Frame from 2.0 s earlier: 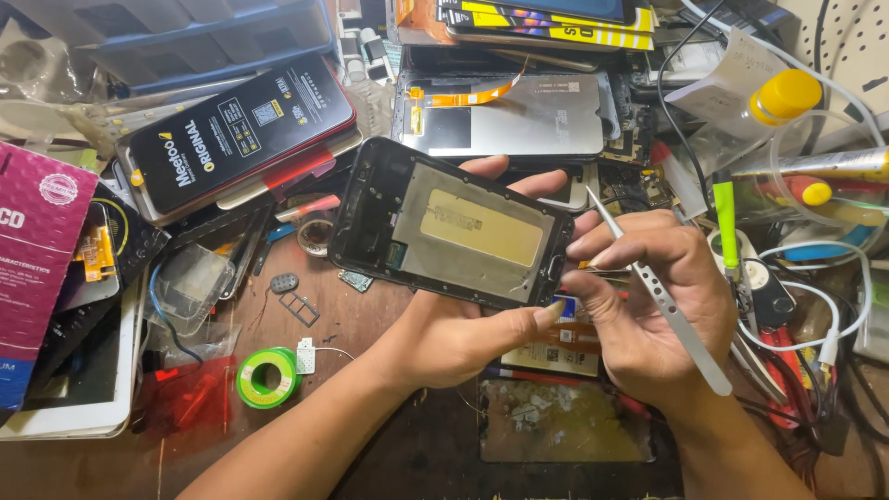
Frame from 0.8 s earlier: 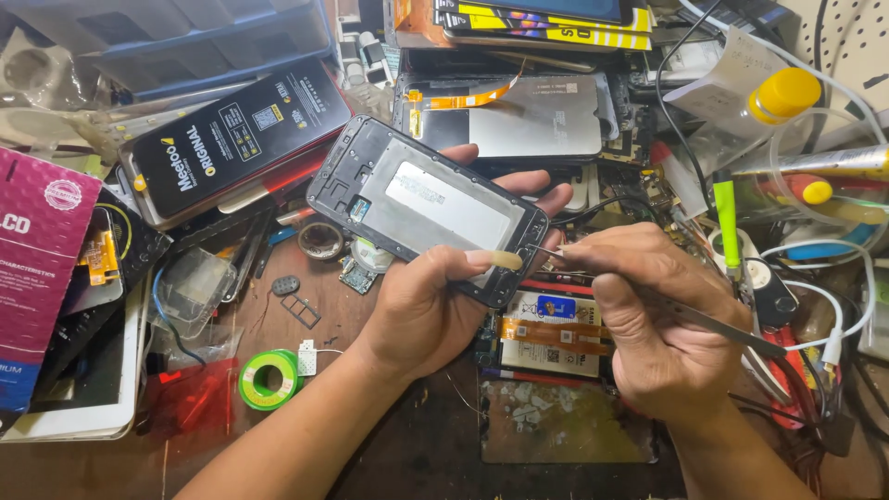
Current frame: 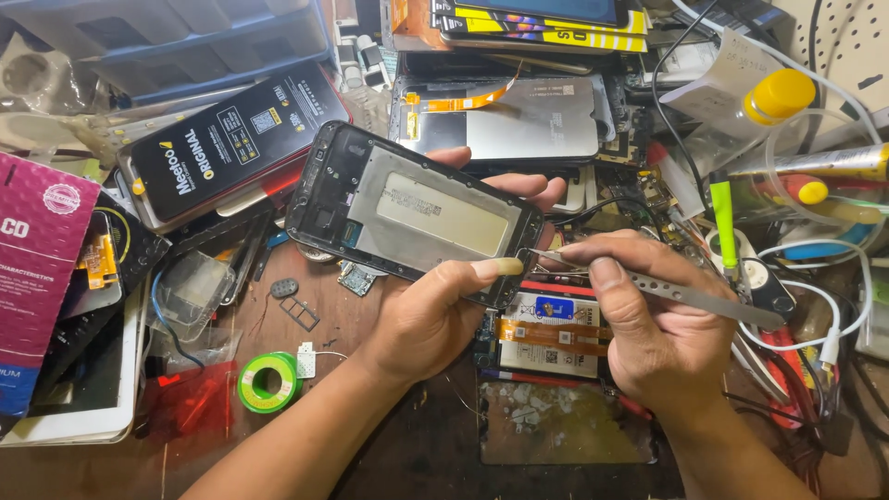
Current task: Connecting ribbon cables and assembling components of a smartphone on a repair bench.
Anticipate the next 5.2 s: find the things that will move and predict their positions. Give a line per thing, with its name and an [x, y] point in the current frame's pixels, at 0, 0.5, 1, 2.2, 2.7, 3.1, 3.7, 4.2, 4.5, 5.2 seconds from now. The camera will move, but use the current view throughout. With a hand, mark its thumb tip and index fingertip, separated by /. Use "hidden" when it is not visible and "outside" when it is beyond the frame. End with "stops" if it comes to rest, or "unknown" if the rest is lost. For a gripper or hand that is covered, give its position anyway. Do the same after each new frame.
black smartphone frame with metal plate: [415, 214] [413, 215] [420, 215] [428, 214] [451, 218] [463, 229] [462, 231] [468, 236] [476, 240] [482, 244]
silver perforated tweezers: [657, 287] [644, 272] [642, 278] [677, 270] [650, 317] [640, 331] [640, 332] [641, 340] [645, 331] [646, 329]
left hand: [499, 261]/[478, 170] [483, 257]/[462, 161] [474, 241]/[467, 159] [499, 271]/[476, 163] [512, 288]/[509, 182] [515, 310]/[536, 203] [483, 271]/[528, 204] [487, 265]/[532, 207] [492, 261]/[532, 211] [494, 255]/[545, 222]
right hand: [602, 264]/[574, 257] [594, 258]/[569, 246] [590, 265]/[563, 250] [635, 250]/[614, 230] [564, 278]/[577, 266] [561, 291]/[560, 299] [555, 301]/[565, 302] [545, 312]/[557, 310] [546, 302]/[561, 298] [544, 308]/[560, 297]

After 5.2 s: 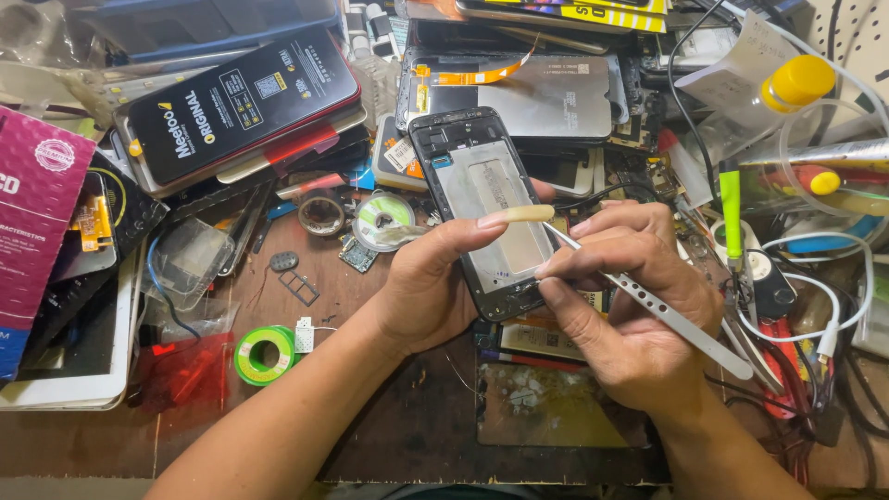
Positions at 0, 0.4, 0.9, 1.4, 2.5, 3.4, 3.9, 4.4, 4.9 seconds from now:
black smartphone frame with metal plate: [485, 212] [477, 207] [474, 208] [434, 182] [431, 195] [381, 154] [416, 165] [408, 161] [420, 162]
silver perforated tweezers: [647, 300] [642, 302] [631, 311] [691, 273] [687, 257] [788, 299] [711, 265] [673, 261] [721, 260]
left hand: [497, 222]/[550, 194] [495, 230]/[546, 186] [492, 221]/[551, 185] [488, 219]/[501, 137] [508, 267]/[539, 260] [461, 210]/[430, 108] [478, 236]/[469, 121] [472, 231]/[458, 116] [485, 235]/[472, 119]
right hand: [545, 278]/[562, 267] [542, 285]/[559, 274] [535, 296]/[554, 291] [613, 263]/[633, 233] [597, 239]/[616, 221] [742, 302]/[710, 266] [700, 273]/[691, 262] [703, 276]/[684, 271] [878, 259]/outside

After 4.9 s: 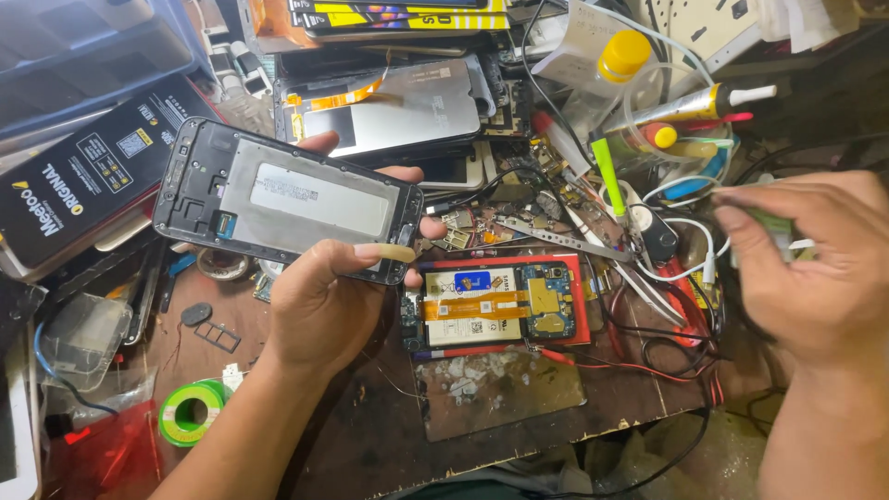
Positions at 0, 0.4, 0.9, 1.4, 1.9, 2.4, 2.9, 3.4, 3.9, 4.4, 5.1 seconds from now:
black smartphone frame with metal plate: [289, 200] [293, 199] [294, 198] [293, 200] [296, 200] [300, 201] [301, 203] [302, 204] [306, 205] [304, 205] [337, 221]
cutting pliers with dark red handles: [675, 289] [675, 289] [674, 293] [676, 283] [686, 250] [745, 231] [724, 244] [769, 319] [689, 172] [508, 229] [503, 261]
left hand: [368, 255]/[335, 149] [376, 252]/[339, 149] [376, 251]/[340, 149] [374, 252]/[336, 146] [374, 250]/[339, 149] [382, 252]/[350, 153] [381, 254]/[352, 156] [385, 258]/[354, 152] [370, 226]/[362, 158] [390, 251]/[352, 144] [422, 261]/[450, 227]
right hand: [723, 199]/[730, 190] [678, 269]/[683, 262] [698, 299]/[690, 293] [682, 304]/[692, 268] [733, 277]/[726, 234] [786, 261]/[799, 245] [758, 255]/[749, 236] [777, 317]/[748, 291] [731, 148]/[629, 189] [546, 262]/[504, 231] [528, 258]/[501, 285]

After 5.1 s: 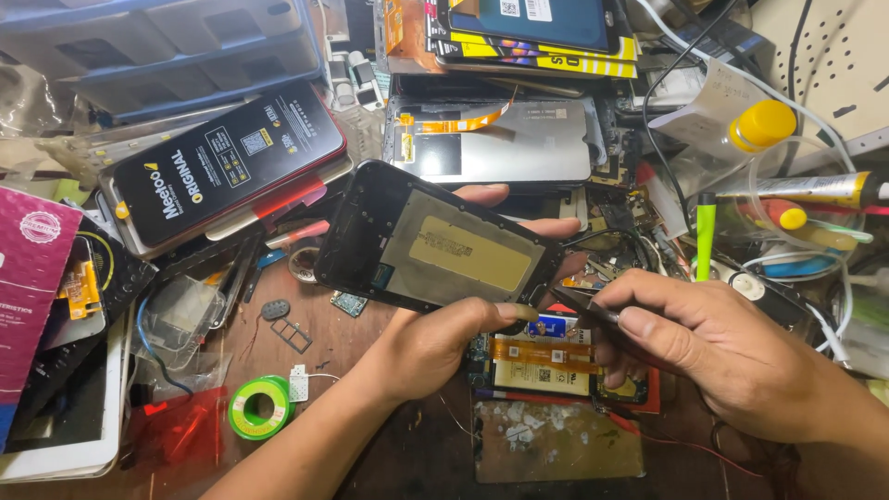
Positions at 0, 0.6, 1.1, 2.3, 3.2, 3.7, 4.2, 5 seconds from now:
cutting pliers with dark red handles: [597, 314] [594, 316] [588, 315] [583, 314] [574, 304] [573, 308] stops
left hand: [520, 302]/[552, 271] [521, 307]/[522, 210] [515, 311]/[549, 277] [515, 301]/[511, 207] [513, 298]/[505, 206] [512, 302]/[500, 203] [514, 299]/[538, 224] [525, 302]/[513, 209]
right hand: [627, 317]/[586, 335] [623, 321]/[585, 333] [618, 320]/[583, 332] [611, 325]/[582, 320] [601, 317]/[580, 320] [598, 319]/[582, 322] [601, 312]/[576, 329] [604, 315]/[581, 327]

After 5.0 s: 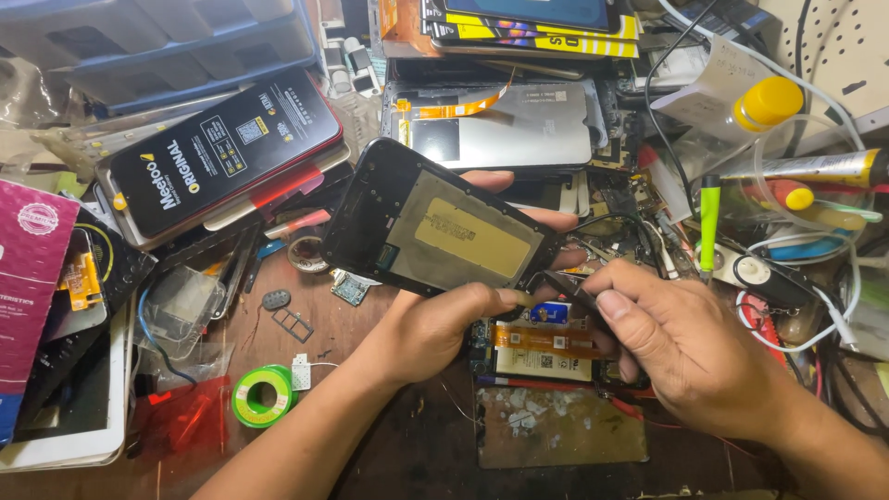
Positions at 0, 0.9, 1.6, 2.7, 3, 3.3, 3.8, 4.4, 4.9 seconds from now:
black smartphone frame with metal plate: [440, 231] [410, 220] [404, 213] [425, 246] [425, 254] [435, 276] [434, 263] [430, 241] [432, 240]
cutting pliers with dark red handles: [581, 299] [644, 264] [601, 267] [568, 291] [565, 291] stops
left hand: [526, 289]/[512, 195] [445, 219]/[466, 154] [435, 223]/[444, 151] [519, 300]/[486, 192] [517, 294]/[509, 210] [523, 299]/[514, 221] [531, 307]/[506, 210] [520, 296]/[496, 193] [519, 296]/[498, 192]
right hand: [606, 302]/[584, 314] [644, 307]/[607, 260] [604, 299]/[572, 243] [577, 310]/[571, 325] [573, 315]/[577, 328] [579, 312]/[563, 319] [579, 313]/[570, 319] [574, 314]/[561, 308] [571, 311]/[555, 303]

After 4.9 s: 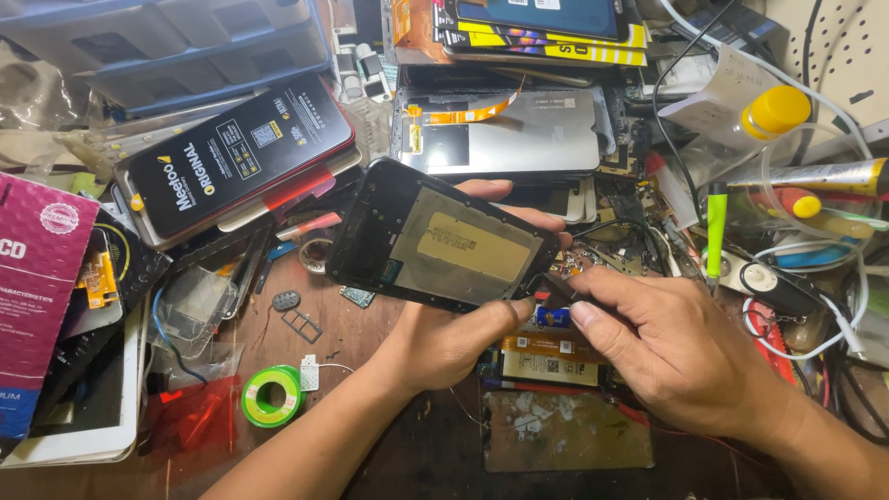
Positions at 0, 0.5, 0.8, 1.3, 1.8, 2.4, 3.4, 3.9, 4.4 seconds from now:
black smartphone frame with metal plate: [443, 240] [443, 240] [443, 238] [446, 241] [450, 243] [447, 239] [444, 235] [429, 231] [416, 229]
cutting pliers with dark red handles: [567, 293] [568, 292] [569, 290] [568, 293] [567, 293] [566, 291] [577, 286] [637, 276] [658, 272]
left hand: [529, 296]/[509, 193] [528, 297]/[511, 194] [529, 293]/[506, 193] [527, 297]/[520, 199] [534, 293]/[520, 199] [528, 295]/[515, 195] [524, 294]/[509, 193] [497, 262]/[481, 176] [469, 229]/[518, 191]
right hand: [579, 313]/[563, 305] [578, 312]/[582, 321] [577, 309]/[558, 308] [583, 314]/[576, 318] [582, 314]/[574, 315] [579, 312]/[555, 309] [580, 294]/[602, 303] [643, 289]/[600, 277] [639, 278]/[641, 273]

